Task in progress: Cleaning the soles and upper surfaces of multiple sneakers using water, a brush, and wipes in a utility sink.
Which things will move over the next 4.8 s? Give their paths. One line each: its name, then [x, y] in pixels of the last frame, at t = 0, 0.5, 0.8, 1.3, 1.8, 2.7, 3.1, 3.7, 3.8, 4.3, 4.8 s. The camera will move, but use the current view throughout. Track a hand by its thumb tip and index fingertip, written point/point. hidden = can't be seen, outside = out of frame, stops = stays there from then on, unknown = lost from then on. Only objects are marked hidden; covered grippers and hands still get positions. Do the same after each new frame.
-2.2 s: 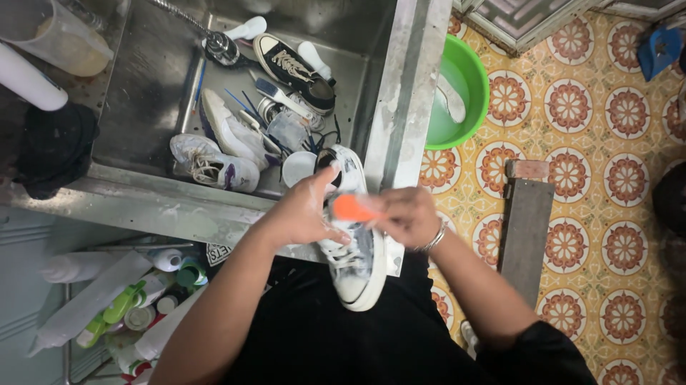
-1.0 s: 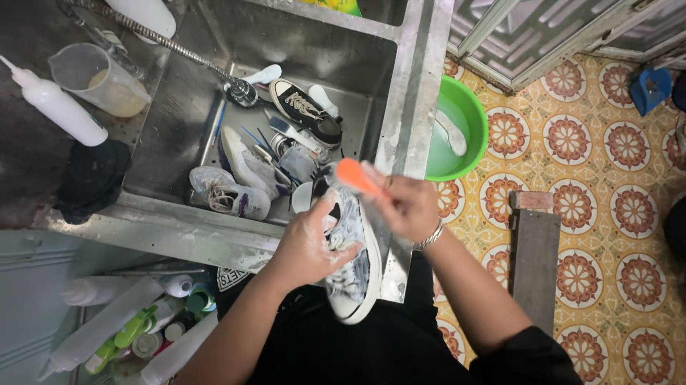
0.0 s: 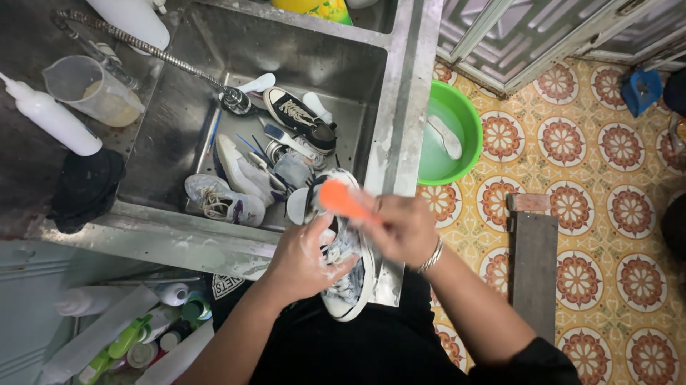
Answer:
black canvas sneaker with white laces: [345, 248] [343, 253] [340, 251] [334, 225] [330, 226] [333, 219] [327, 214] [328, 216] [333, 222] [315, 231] [287, 235]
orange scrub brush: [345, 201] [367, 194] [363, 211] [398, 173] [392, 217] [384, 229] [354, 264] [363, 249] [381, 228] [347, 263] [316, 290]
left hand: [355, 259]/[338, 208] [352, 264]/[334, 207] [350, 263]/[325, 203] [333, 249]/[319, 197] [342, 273]/[332, 240] [361, 269]/[346, 236] [359, 267]/[350, 240] [368, 272]/[355, 255] [366, 274]/[351, 253] [337, 304]/[326, 272] [313, 309]/[306, 287]
right hand: [365, 210]/[363, 187] [377, 207]/[373, 179] [374, 217]/[372, 189] [406, 193]/[409, 187] [403, 231]/[394, 209] [385, 247]/[378, 226] [376, 264]/[367, 245] [380, 261]/[374, 236] [386, 251]/[380, 227] [358, 277]/[351, 260] [338, 283]/[325, 267]

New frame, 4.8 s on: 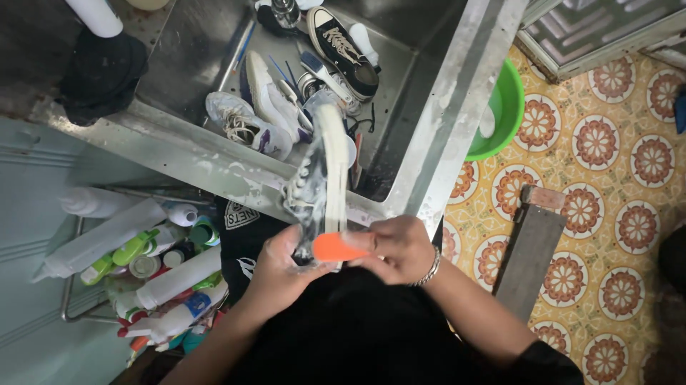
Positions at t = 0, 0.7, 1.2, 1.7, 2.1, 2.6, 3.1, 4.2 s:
black canvas sneaker with white laces: [322, 184] [316, 137] [354, 61] [344, 58] [324, 96] [324, 107] [320, 88] [350, 29]
orange scrub brush: [341, 247] [366, 108] [410, 21] [382, 19] [348, 42] [338, 53] [344, 33] [407, 7]
left hand: [336, 266]/[331, 242] [321, 204]/[303, 177] [245, 5]/outside outside [296, 30]/[295, 6] [302, 26]/outside [300, 28]/outside [296, 30]/[294, 9]
right hand: [365, 244]/[355, 225] [363, 107]/[348, 126] [361, 41]/[373, 42] [338, 49]/[359, 45] [315, 78]/[323, 64] [307, 93]/[319, 79] [307, 69]/[318, 53] [353, 20]/[382, 34]

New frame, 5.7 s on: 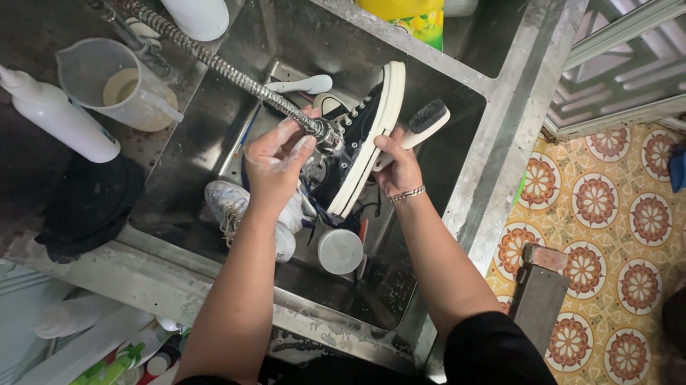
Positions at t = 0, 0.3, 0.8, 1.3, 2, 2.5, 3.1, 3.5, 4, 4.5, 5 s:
black canvas sneaker with white laces: [362, 144] [365, 146] [351, 172] [339, 169] [336, 165] [342, 147] [393, 119] [360, 140] [384, 135] [378, 174] [332, 221]
orange scrub brush: [422, 126] [420, 123] [398, 143] [379, 135] [384, 132] [398, 127] [459, 159] [402, 213] [461, 121] [454, 146] [401, 175]
left hand: [312, 139]/[309, 111] [319, 141]/[317, 112] [320, 136]/[314, 106] [319, 136]/[318, 110] [315, 129]/[312, 105] [314, 135]/[311, 111] [305, 133]/[316, 127] [332, 153]/[341, 157] [196, 54]/[173, 32] [259, 125]/[240, 116] [303, 251]/[335, 240]
right hand: [377, 140]/[385, 132] [392, 132]/[370, 124] [385, 148]/[349, 143] [352, 142]/[332, 145] [349, 151]/[335, 148] [359, 129]/[339, 125] [399, 133]/[422, 111] [366, 167]/[400, 162] [399, 115]/[417, 125] [407, 141]/[414, 163] [382, 185]/[375, 175]

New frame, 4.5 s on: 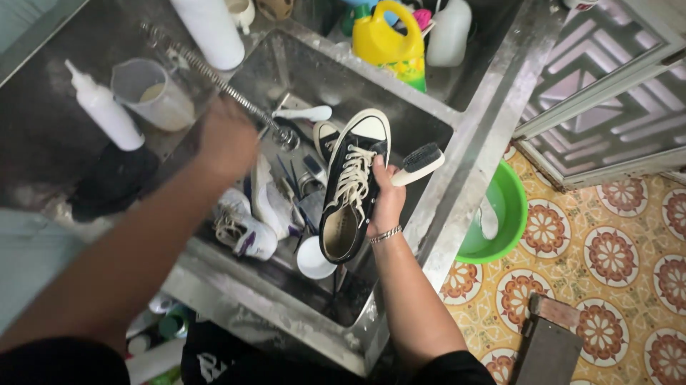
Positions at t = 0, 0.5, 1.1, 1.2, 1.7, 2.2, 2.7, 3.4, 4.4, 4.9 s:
black canvas sneaker with white laces: [354, 184] [311, 218] [291, 210] [291, 214] [318, 266] [339, 311] [343, 317] [325, 331] [276, 324] [267, 334]
orange scrub brush: [418, 166] [376, 189] [385, 223] [387, 229] [397, 265] [392, 287] [358, 311] [407, 264] hidden hidden
left hand: [266, 139]/[254, 133] [282, 240]/[313, 238] [247, 235]/[298, 238] [248, 234]/[301, 242] [279, 258]/[320, 267] [322, 293]/[343, 296] [327, 296]/[346, 310] [301, 307]/[320, 326] [216, 368]/[237, 332] [248, 340]/[261, 336]
right hand: [378, 158]/[385, 178] [359, 195]/[357, 189] [326, 248]/[331, 247] [325, 251]/[331, 250] [393, 289]/[406, 254] [386, 313]/[387, 288] [380, 320]/[381, 300] [391, 288]/[396, 270] [332, 254]/[339, 248] [310, 266]/[319, 265]

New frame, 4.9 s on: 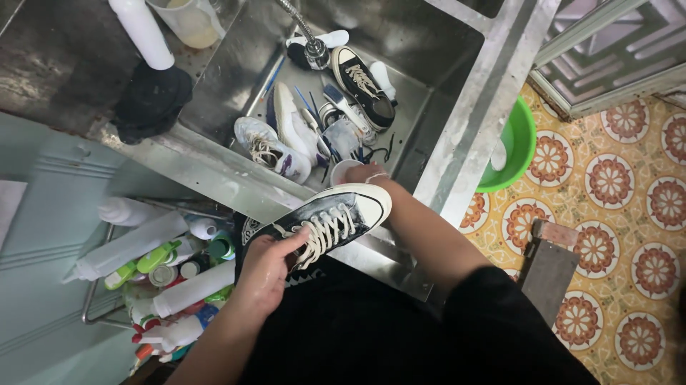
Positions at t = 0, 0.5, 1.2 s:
black canvas sneaker with white laces: [319, 227] [336, 213] [342, 197]
orange scrub brush: hidden [414, 157] [353, 209]
left hand: [304, 230]/[313, 230] [303, 221]/[322, 214] [295, 197]/[332, 187]
right hand: [341, 186]/[348, 187] [420, 182]/[420, 142] [360, 226]/[358, 195]

